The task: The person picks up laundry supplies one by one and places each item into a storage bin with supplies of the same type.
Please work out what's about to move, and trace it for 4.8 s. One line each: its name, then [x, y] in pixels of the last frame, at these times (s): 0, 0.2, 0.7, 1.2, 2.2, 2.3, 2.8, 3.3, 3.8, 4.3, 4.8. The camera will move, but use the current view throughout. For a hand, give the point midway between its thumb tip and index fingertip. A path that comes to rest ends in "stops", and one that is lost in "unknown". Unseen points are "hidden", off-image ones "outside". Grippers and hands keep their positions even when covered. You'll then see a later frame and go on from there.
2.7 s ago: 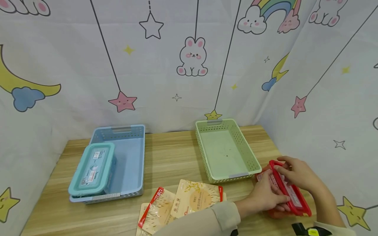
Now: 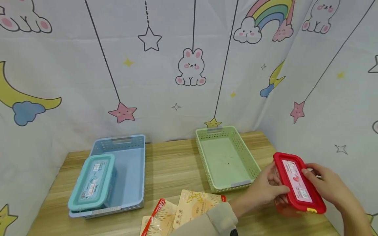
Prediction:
red-lidded laundry pod box: [295, 184] [292, 181] [282, 171] [265, 163] [239, 155] [236, 154] [224, 152] [212, 149] [203, 150] [190, 151] [182, 150]
left hand: [280, 171] [275, 168] [263, 160] [248, 153] [222, 142] [220, 142] [208, 139] [196, 137] [188, 138] [176, 139] [169, 139]
right hand: [297, 168] [295, 164] [284, 156] [268, 151] [243, 142] [240, 141] [228, 138] [216, 137] [207, 137] [196, 138] [188, 138]

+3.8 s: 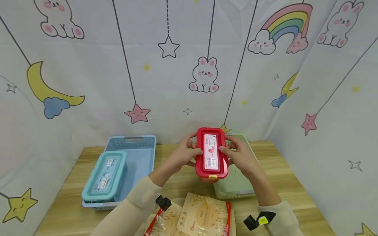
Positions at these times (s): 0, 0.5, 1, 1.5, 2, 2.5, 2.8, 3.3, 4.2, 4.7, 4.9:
red-lidded laundry pod box: [211, 154] [199, 154] [192, 153] [184, 154] [178, 154] [171, 152] [166, 152] [161, 152] [152, 156] [146, 160] [144, 162]
left hand: [198, 142] [186, 142] [179, 141] [172, 142] [166, 142] [160, 141] [155, 140] [151, 139] [144, 142] [138, 147] [135, 149]
right hand: [216, 142] [205, 142] [198, 141] [192, 144] [186, 144] [181, 141] [176, 141] [171, 142] [162, 147] [156, 151] [154, 153]

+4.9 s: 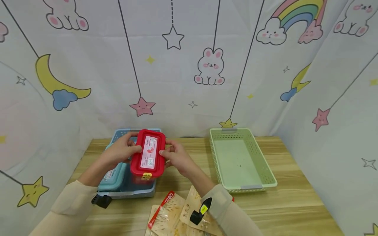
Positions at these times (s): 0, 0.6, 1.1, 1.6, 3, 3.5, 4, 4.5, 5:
red-lidded laundry pod box: [148, 155] [144, 160] [142, 163] [140, 165] [143, 166] stops
left hand: [139, 142] [135, 150] [132, 153] [131, 155] [133, 162] [133, 163] [134, 166] stops
right hand: [158, 147] [153, 152] [150, 154] [150, 155] [152, 158] stops

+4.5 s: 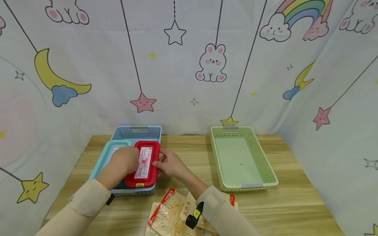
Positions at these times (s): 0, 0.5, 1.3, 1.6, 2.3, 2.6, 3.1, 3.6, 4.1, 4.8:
left hand: [135, 164] [135, 165] [134, 165] [135, 164] [134, 157] [148, 145] [158, 144] [164, 149] [172, 155] [178, 169]
right hand: [151, 157] [151, 157] [152, 156] [152, 156] [152, 157] [152, 154] [161, 154] [170, 153] [178, 158] [185, 168]

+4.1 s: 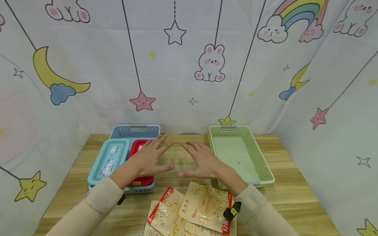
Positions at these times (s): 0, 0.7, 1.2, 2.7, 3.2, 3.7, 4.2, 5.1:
left hand: [171, 153] [177, 167] [180, 175] [185, 198] [189, 193] [188, 200] [188, 196] [192, 195]
right hand: [177, 156] [184, 166] [184, 172] [187, 189] [189, 187] [191, 185] [190, 185] [189, 178]

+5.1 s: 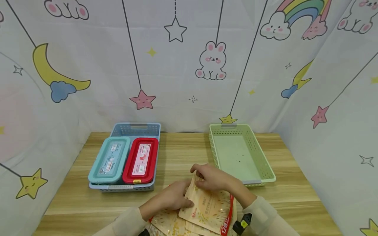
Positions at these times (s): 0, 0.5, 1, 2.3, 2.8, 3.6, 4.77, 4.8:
yellow pouch with red stripe: [207, 204] [206, 203] [206, 197] [205, 174] [206, 163] [213, 146] [226, 131] [226, 131]
left hand: [193, 194] [193, 192] [190, 193] [188, 171] [188, 160] [195, 143] [205, 123] [205, 123]
right hand: [190, 176] [196, 179] [200, 175] [211, 156] [215, 147] [225, 137] [238, 127] [238, 127]

